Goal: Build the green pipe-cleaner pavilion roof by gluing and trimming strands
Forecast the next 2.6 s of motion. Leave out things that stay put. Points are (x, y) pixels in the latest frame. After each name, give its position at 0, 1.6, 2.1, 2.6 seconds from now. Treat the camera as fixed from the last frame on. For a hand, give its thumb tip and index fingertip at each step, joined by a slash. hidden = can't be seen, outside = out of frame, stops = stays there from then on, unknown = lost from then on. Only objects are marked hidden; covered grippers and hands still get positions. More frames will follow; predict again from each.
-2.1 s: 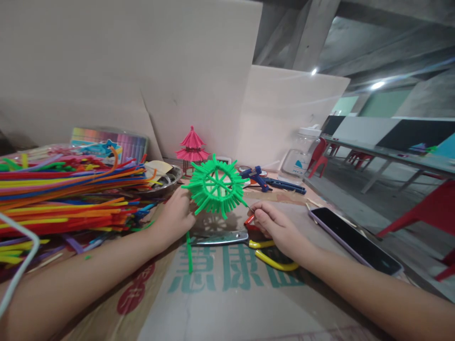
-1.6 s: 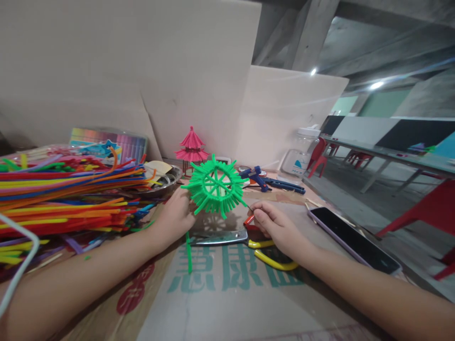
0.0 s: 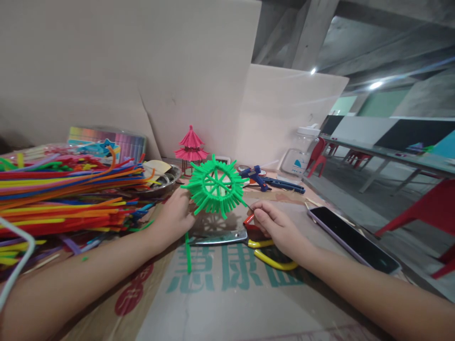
left hand: (195, 210)/(192, 211) (195, 210)/(200, 209) (195, 211)/(200, 205) (200, 206)/(205, 199)

